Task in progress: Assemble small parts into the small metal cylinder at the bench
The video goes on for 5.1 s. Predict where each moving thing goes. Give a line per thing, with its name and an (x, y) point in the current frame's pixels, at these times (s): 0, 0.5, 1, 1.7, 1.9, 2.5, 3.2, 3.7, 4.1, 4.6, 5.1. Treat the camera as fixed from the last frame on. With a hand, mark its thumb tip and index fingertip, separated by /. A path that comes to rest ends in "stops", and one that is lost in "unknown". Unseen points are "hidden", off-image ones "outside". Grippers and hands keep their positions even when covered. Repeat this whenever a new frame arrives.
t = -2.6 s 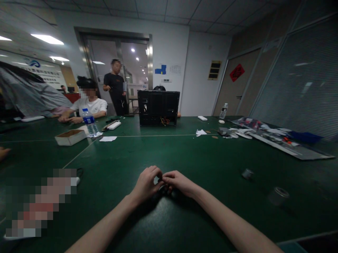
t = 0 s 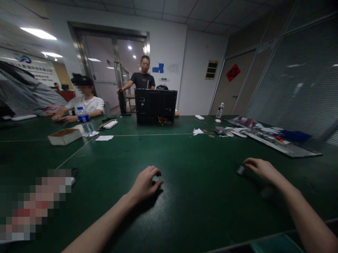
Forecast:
large metal cylinder: (267, 192) (267, 192) (230, 187) (168, 178) (160, 179) (158, 181) (158, 180) (158, 180) (158, 181) (158, 179) (161, 177)
left hand: (162, 182)/(161, 178) (161, 182)/(161, 179) (162, 183)/(162, 180) (156, 178)/(159, 177) (154, 175)/(157, 176) (162, 184)/(161, 178) (162, 185)/(163, 179) (161, 184)/(162, 180) (162, 185)/(160, 179) (161, 184)/(162, 179) (163, 179)/(163, 179)

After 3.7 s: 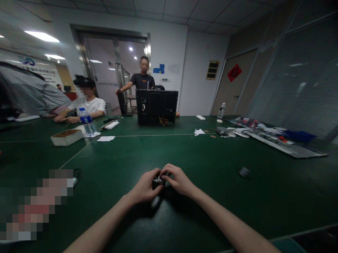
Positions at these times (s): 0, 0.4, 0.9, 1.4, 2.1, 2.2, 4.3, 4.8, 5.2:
left hand: (162, 185)/(164, 181) (164, 186)/(161, 180) (162, 185)/(163, 180) (164, 180)/(165, 179) (163, 173)/(166, 178) (163, 173)/(167, 177) (162, 172)/(165, 177) (162, 173)/(164, 173) (161, 171)/(166, 176)
right hand: (163, 177)/(161, 179) (163, 177)/(162, 178) (163, 176)/(161, 178) (164, 171)/(163, 173) (161, 190)/(161, 170) (162, 189)/(161, 171) (163, 184)/(161, 172) (164, 186)/(159, 167) (161, 191)/(159, 170)

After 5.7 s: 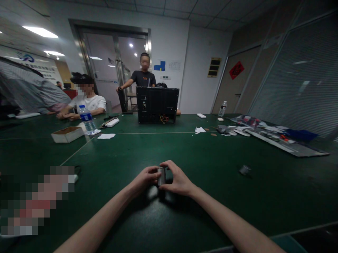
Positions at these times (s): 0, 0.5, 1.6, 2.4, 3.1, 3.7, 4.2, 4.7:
large metal cylinder: (162, 176) (160, 176) (162, 177) (161, 178) (161, 180) (201, 166) (242, 182) (284, 197)
left hand: (162, 174)/(165, 173) (163, 177)/(165, 170) (165, 186)/(165, 178) (164, 186)/(164, 176) (160, 191)/(163, 175) (160, 196)/(163, 172) stops
right hand: (161, 189)/(160, 167) (161, 189)/(159, 168) (163, 175)/(162, 176) (168, 173)/(166, 173) (168, 181)/(164, 173) (199, 171)/(200, 165) unknown

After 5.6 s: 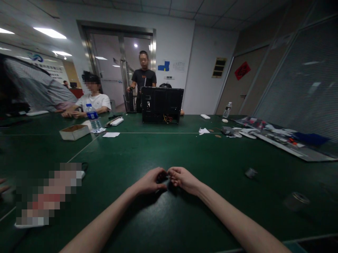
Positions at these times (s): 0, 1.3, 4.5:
right hand: (169, 171)/(169, 175) (171, 175)/(170, 171) (260, 170)/(261, 165)

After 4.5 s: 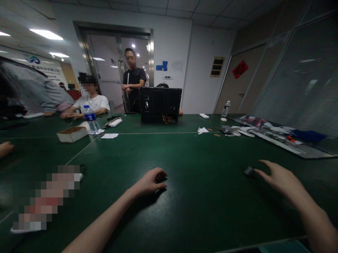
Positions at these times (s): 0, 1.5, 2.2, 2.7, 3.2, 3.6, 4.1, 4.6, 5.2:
small metal cylinder: (249, 171) (167, 177) (167, 178) (167, 177) (167, 177) (167, 177) (166, 177) (167, 173) (166, 172)
left hand: (167, 187)/(167, 178) (166, 188)/(167, 176) (167, 188)/(166, 178) (166, 187)/(166, 178) (166, 188)/(167, 178) (166, 189)/(167, 177) (166, 188)/(168, 176) (167, 183)/(167, 175) (167, 178)/(166, 170)
right hand: (258, 168)/(260, 163) (167, 185)/(164, 174) (167, 185)/(165, 177) (167, 184)/(165, 177) (167, 184)/(165, 177) (169, 183)/(163, 175) (167, 182)/(162, 172) (168, 177)/(164, 170) (166, 187)/(164, 162)

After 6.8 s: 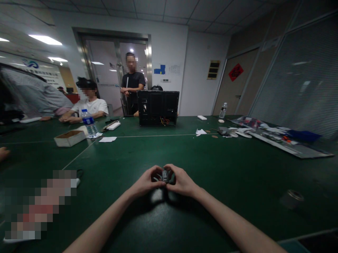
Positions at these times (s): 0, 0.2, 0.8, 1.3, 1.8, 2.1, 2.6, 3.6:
left hand: (165, 185)/(165, 174) (165, 183)/(166, 174) (165, 182)/(166, 174) (165, 182)/(167, 173) (166, 182)/(168, 173) (164, 176)/(168, 173) (166, 176)/(165, 178) (162, 172)/(168, 181)

